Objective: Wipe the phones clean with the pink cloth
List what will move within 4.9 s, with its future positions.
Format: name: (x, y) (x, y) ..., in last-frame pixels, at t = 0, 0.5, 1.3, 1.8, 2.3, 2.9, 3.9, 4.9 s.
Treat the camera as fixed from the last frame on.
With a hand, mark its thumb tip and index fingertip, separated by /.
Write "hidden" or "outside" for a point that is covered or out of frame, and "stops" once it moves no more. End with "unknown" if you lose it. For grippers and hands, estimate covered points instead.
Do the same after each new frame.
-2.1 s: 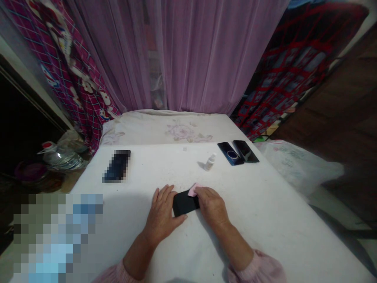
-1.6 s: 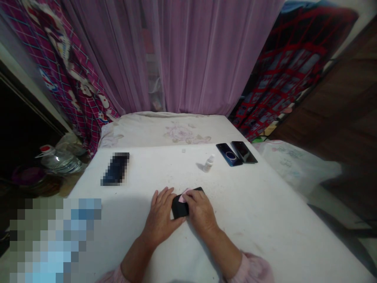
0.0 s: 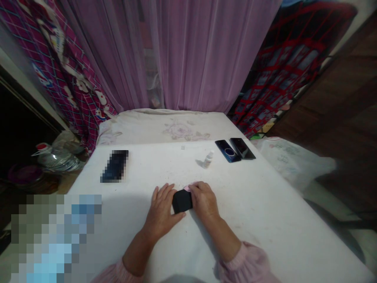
black smartphone: (186, 200) (187, 199) (189, 198) (188, 198) (188, 189) stops
pink cloth: (187, 189) (195, 185) (202, 203) (199, 193) (202, 190) (201, 192) (196, 190) (190, 189)
left hand: (180, 211)/(178, 193) (180, 210)/(178, 192) (181, 209)/(179, 190) (181, 209)/(177, 190) (182, 198)/(178, 181) stops
right hand: (193, 190)/(186, 190) (201, 186)/(194, 184) (209, 206)/(199, 202) (205, 195)/(196, 194) (209, 191)/(202, 189) (205, 195)/(198, 193) (200, 192)/(193, 191) (194, 192)/(187, 192)

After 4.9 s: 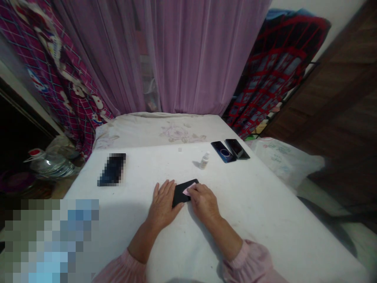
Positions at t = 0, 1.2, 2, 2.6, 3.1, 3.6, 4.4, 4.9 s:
pink cloth: (188, 190) (192, 200) (190, 181) (193, 179) (190, 183) (195, 182) (181, 190) (183, 184)
left hand: (180, 201)/(177, 184) (169, 189)/(167, 181) (181, 205)/(175, 185) (180, 205)/(176, 185) (180, 206)/(177, 185) (174, 202)/(171, 186) stops
right hand: (191, 193)/(185, 193) (197, 200)/(190, 200) (194, 182)/(189, 182) (196, 181)/(192, 180) (193, 185)/(189, 185) (197, 183)/(193, 183) (182, 190)/(179, 190) (184, 184)/(183, 186)

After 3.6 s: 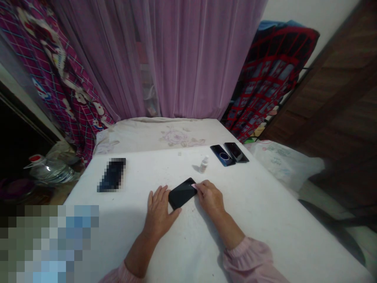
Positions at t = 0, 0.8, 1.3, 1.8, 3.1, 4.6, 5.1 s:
pink cloth: (194, 186) (181, 195) (183, 189) (191, 182) (197, 191) (193, 185) (193, 184)
left hand: (174, 207)/(170, 191) (174, 207)/(172, 190) (175, 208)/(172, 190) (176, 208)/(173, 189) (180, 206)/(177, 188) stops
right hand: (197, 188)/(193, 187) (182, 195)/(179, 195) (184, 189)/(182, 191) (195, 182)/(191, 183) (200, 192)/(195, 192) (198, 186)/(193, 184) (197, 185)/(192, 184)

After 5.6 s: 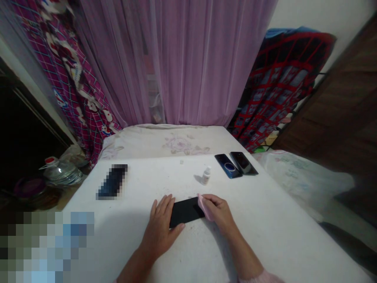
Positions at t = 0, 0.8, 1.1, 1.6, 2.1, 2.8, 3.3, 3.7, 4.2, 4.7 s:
pink cloth: (204, 207) (188, 221) (170, 208) (176, 187) (176, 188) (176, 186) (177, 189) (180, 199) (190, 217) (194, 225)
small white spray bottle: (206, 175) (206, 175) (206, 175) (205, 183) (204, 185) (202, 180) (207, 172) stops
left hand: (180, 222)/(176, 199) (181, 222)/(184, 220) (166, 201)/(169, 206) (172, 181)/(172, 179) (172, 182)/(174, 179) (171, 183)/(173, 177) (172, 182)/(176, 178) (173, 190)/(177, 186) (184, 209)/(184, 202) (193, 219)/(193, 214)
right hand: (200, 199)/(199, 201) (201, 200)/(201, 202) (203, 179)/(211, 170) (201, 181)/(206, 166) (202, 179)/(201, 168) (195, 180)/(200, 168) (202, 173)/(207, 166) (211, 188)/(211, 184) (194, 224)/(195, 227) (200, 231)/(197, 219)

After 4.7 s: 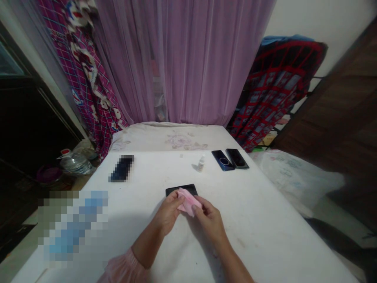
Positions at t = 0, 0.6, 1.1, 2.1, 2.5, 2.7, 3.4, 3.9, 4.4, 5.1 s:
pink cloth: (188, 202) (191, 189) (187, 189) (190, 182) (192, 182) (189, 183) (188, 187) (196, 190) (196, 192) (173, 189)
left hand: (187, 196)/(187, 195) (178, 205)/(176, 188) (178, 204)/(177, 188) (174, 205)/(173, 188) (175, 205)/(174, 188) unknown
right hand: (192, 207)/(191, 199) (195, 197)/(189, 194) (188, 202)/(182, 195) (190, 193)/(185, 188) (193, 193)/(188, 188) (189, 194)/(185, 188) (188, 199)/(184, 193) (196, 205)/(191, 196) (199, 208)/(193, 199) (172, 201)/(168, 193)

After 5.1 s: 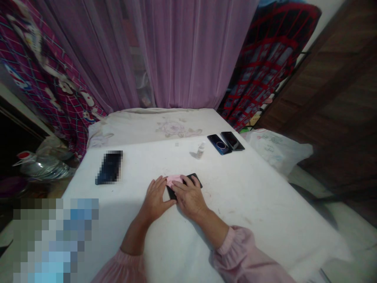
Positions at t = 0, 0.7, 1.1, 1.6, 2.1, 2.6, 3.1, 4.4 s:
black smartphone: (184, 184) (184, 184) (184, 186) (187, 186) (186, 187) (186, 187) (178, 191) (186, 189)
pink cloth: (174, 182) (174, 182) (197, 173) (179, 188) (184, 192) (185, 188) (183, 189) (199, 177)
right hand: (175, 194)/(169, 187) (176, 197)/(169, 189) (200, 183)/(194, 177) (179, 200)/(175, 196) (185, 211)/(181, 189) (190, 197)/(184, 196) (186, 187)/(177, 185) (199, 178)/(197, 177)

